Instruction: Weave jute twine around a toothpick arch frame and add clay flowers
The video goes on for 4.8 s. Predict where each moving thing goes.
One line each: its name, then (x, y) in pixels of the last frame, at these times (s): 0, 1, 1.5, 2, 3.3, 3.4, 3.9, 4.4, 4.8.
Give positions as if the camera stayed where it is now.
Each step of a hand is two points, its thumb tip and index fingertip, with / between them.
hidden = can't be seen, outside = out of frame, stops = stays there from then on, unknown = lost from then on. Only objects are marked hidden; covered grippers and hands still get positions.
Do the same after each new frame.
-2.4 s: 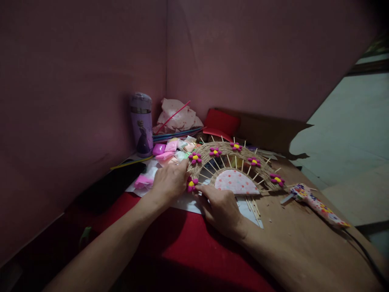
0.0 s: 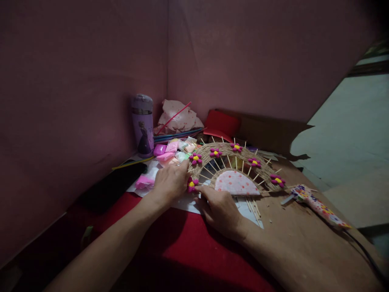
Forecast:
right hand: (199, 199)/(192, 192) (202, 195)/(195, 190) (199, 190)/(196, 189) (199, 188)/(198, 189) (202, 195)/(195, 190) stops

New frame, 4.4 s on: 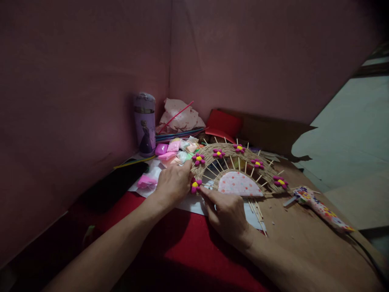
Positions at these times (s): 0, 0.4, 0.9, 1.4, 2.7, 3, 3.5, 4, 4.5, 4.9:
right hand: (207, 198)/(198, 186) (207, 196)/(198, 186) (206, 196)/(200, 191) (205, 197)/(202, 200) (210, 198)/(204, 195) (210, 198)/(202, 194) (210, 197)/(202, 192) (208, 199)/(197, 188) stops

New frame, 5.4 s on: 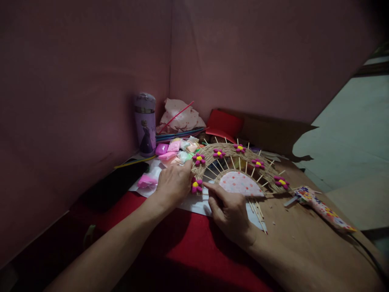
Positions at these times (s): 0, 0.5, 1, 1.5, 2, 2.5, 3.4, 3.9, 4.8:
wooden toothpick: hidden hidden hidden hidden (213, 196) (219, 205) (211, 191) (212, 192) (205, 181)
small lump of magenta clay: hidden hidden hidden hidden (225, 201) (226, 199) (217, 185) stops
left hand: (191, 173)/(190, 170) (189, 171)/(189, 170) (188, 172)/(188, 171) (188, 172)/(188, 171) (214, 190)/(217, 194) (217, 198)/(220, 200) (210, 183)/(214, 182) (212, 182)/(210, 183) (206, 177)/(208, 176)
right hand: (212, 195)/(202, 184) (211, 195)/(203, 185) (212, 196)/(203, 184) (212, 194)/(204, 185) (227, 170)/(213, 171) (233, 175)/(211, 171) (219, 173)/(216, 188) (217, 173)/(218, 188) (218, 175)/(213, 184)

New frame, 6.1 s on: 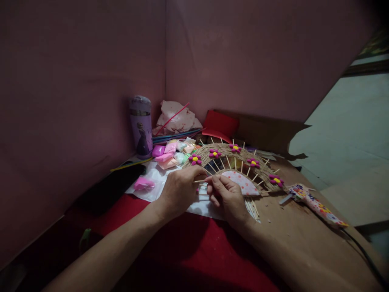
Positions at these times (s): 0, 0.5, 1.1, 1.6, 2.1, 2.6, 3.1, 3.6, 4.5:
wooden toothpick: (200, 181) (200, 181) (204, 184) (182, 164) hidden hidden hidden hidden hidden
left hand: (202, 178)/(206, 179) (200, 179)/(204, 177) (205, 180)/(204, 187) (188, 161)/(184, 168) (184, 171)/(180, 171) stops
right hand: (212, 176)/(207, 183) (213, 179)/(208, 183) (207, 188)/(205, 184) (203, 191)/(200, 189) (203, 189)/(200, 189) (201, 194)/(195, 187) (202, 198)/(192, 189) stops

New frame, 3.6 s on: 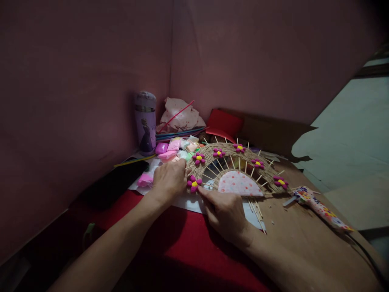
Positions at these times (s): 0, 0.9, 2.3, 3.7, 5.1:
right hand: (205, 199)/(196, 188) (205, 199)/(197, 187) (205, 198)/(198, 192) (201, 202)/(194, 194) (202, 191)/(200, 190)

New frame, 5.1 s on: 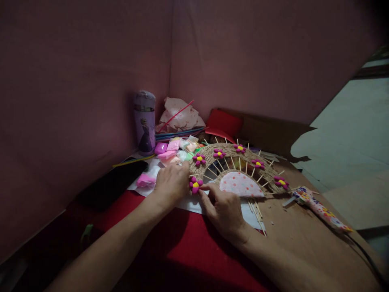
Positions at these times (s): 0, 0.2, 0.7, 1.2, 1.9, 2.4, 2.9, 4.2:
wooden toothpick: hidden hidden hidden hidden (226, 187) (222, 187) (221, 188) (214, 183)
left hand: (185, 175)/(185, 173) (184, 172)/(184, 171) (206, 181)/(205, 181) (201, 166)/(200, 165) (198, 191)/(197, 170) (197, 192)/(199, 174) (197, 191)/(199, 174) (197, 191)/(198, 180)
right hand: (202, 191)/(200, 190) (205, 189)/(202, 190) (213, 189)/(206, 182) (222, 176)/(220, 177) (211, 190)/(207, 190) (208, 190)/(204, 190) (208, 190)/(203, 190) (204, 188)/(199, 188)

